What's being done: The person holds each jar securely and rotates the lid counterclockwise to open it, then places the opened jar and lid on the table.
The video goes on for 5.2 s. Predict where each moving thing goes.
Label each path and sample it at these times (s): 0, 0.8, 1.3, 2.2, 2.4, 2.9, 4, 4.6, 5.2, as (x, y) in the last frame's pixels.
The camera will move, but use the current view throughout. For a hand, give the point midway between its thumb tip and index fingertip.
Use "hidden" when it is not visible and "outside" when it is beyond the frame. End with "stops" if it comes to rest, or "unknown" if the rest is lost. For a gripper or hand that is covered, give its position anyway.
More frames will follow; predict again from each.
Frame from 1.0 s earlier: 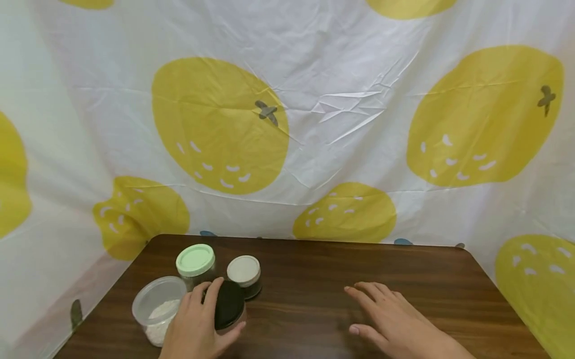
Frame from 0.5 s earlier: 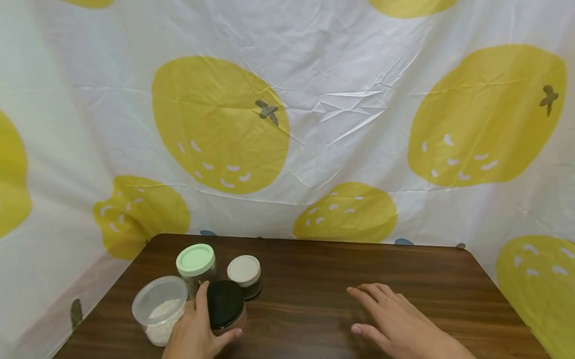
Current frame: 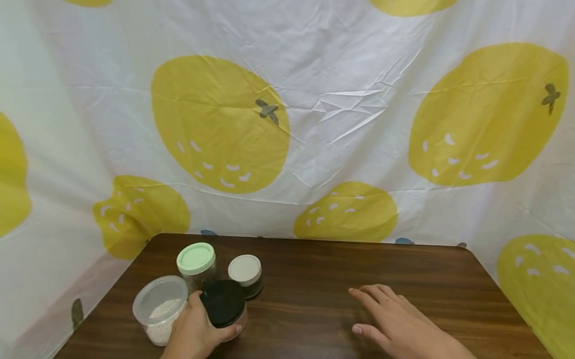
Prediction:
clear jar of coffee beans: (229, 321) (235, 316) (266, 319) (318, 314) (318, 314) (318, 316) (318, 322) (320, 326) (320, 332)
black round jar lid: (223, 302) (230, 299) (263, 301) (318, 298) (320, 297) (319, 300) (319, 306) (321, 310) (321, 317)
left hand: (222, 300) (231, 298) (262, 294) (311, 287) (314, 286) (318, 294) (318, 302) (320, 308) (320, 311)
right hand: (341, 297) (341, 295) (329, 279) (297, 282) (297, 282) (297, 285) (295, 298) (296, 306) (299, 317)

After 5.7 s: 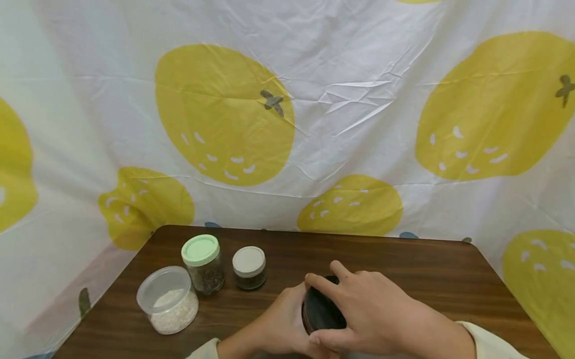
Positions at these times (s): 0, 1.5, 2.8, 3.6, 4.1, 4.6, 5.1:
black round jar lid: (331, 307) (330, 327) (329, 297) stops
left hand: (326, 303) (325, 319) (326, 294) (325, 298) stops
right hand: (300, 295) (301, 335) (302, 287) (311, 296) (300, 283) (300, 286) (303, 298)

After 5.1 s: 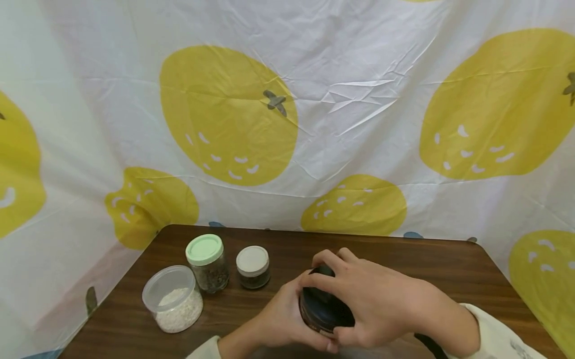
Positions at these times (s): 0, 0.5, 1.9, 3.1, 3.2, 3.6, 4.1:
right hand: (306, 298) (309, 306) (306, 290) (306, 285) (305, 285) (305, 293) (316, 297)

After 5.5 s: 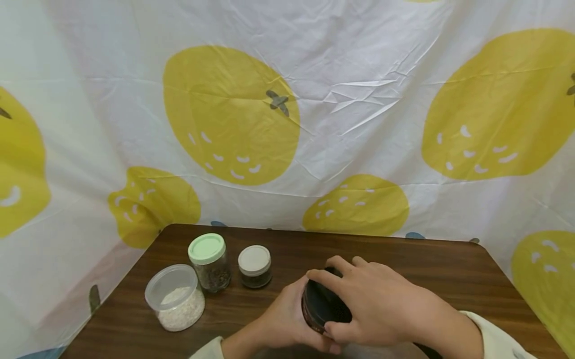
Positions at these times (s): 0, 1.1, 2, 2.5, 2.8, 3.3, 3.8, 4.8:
right hand: (307, 291) (304, 269) (307, 287) (310, 300) (310, 301) (307, 269) (308, 284) (319, 311)

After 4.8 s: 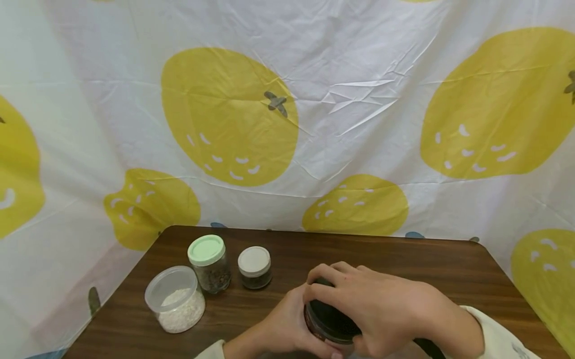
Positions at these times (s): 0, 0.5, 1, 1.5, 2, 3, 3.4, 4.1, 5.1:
clear jar of coffee beans: (335, 328) (336, 328) (335, 328) (334, 327) (336, 330) (333, 311) (334, 308) stops
black round jar lid: (337, 308) (339, 308) (337, 304) (338, 305) (339, 307) (350, 280) (369, 266) (377, 309) (375, 340)
left hand: (333, 307) (333, 308) (331, 306) (332, 304) (333, 305) (330, 296) stops
right hand: (319, 311) (324, 311) (307, 275) (310, 288) (316, 307) (330, 280) (348, 264) (355, 302) (352, 325)

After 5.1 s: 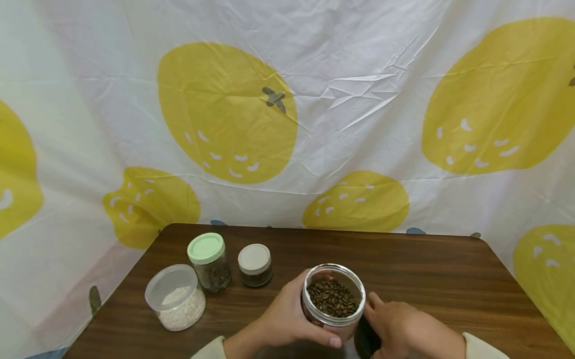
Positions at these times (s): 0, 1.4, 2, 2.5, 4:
clear jar of coffee beans: (333, 303) (344, 278) (355, 284) stops
left hand: (328, 293) (341, 270) (353, 281) (348, 280) (261, 250)
right hand: (352, 322) (368, 296) (374, 257) (367, 268) (363, 272)

